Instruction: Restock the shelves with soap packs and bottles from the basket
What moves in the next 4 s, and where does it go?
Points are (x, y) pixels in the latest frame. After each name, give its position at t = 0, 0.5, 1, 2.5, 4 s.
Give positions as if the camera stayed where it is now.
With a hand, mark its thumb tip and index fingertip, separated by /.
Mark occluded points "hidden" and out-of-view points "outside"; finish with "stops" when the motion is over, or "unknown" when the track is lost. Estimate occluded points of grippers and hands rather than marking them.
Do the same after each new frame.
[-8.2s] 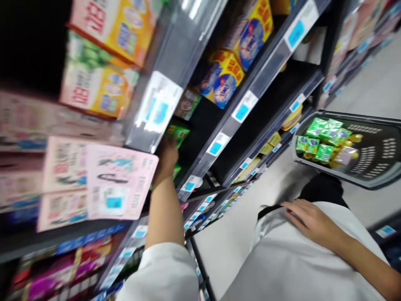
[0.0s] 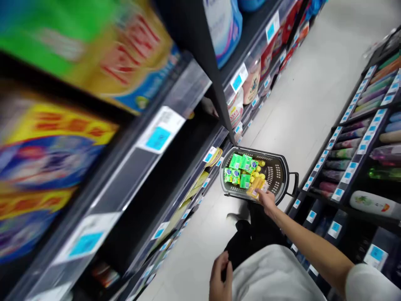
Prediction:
left hand: (229, 260)/(226, 253) outside outside unknown

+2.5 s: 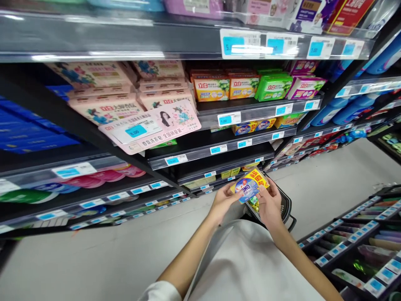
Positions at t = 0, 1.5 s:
yellow and blue OMO soap pack: (249, 186) (240, 116)
left hand: (244, 191)/(239, 183) (238, 118)/(235, 114)
right hand: (261, 184)/(266, 178) (287, 184)/(276, 184)

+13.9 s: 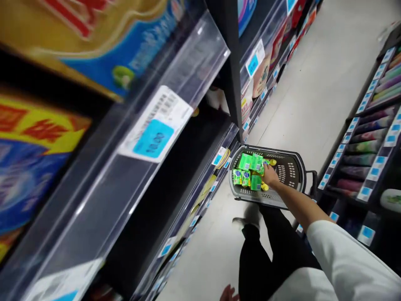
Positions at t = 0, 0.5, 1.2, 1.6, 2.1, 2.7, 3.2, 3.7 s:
green soap pack: (261, 166) (255, 163) outside hidden hidden hidden hidden hidden
right hand: (261, 176)/(263, 164) (253, 170)/(257, 156) (249, 284)/(234, 282) outside unknown

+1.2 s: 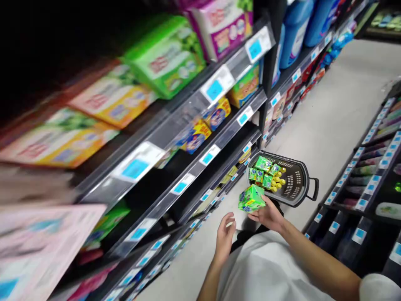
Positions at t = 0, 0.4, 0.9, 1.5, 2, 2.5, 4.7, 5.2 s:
green soap pack: (252, 198) (193, 254) outside outside outside outside hidden hidden
left hand: (235, 220)/(232, 214) (198, 265)/(193, 229) (156, 298)/(169, 268) outside/(162, 280) outside outside outside outside
right hand: (259, 195)/(250, 201) (212, 231)/(197, 241) (190, 257)/(191, 256) (188, 265)/(183, 233) (196, 299)/(152, 275) (169, 258)/(143, 262) unknown

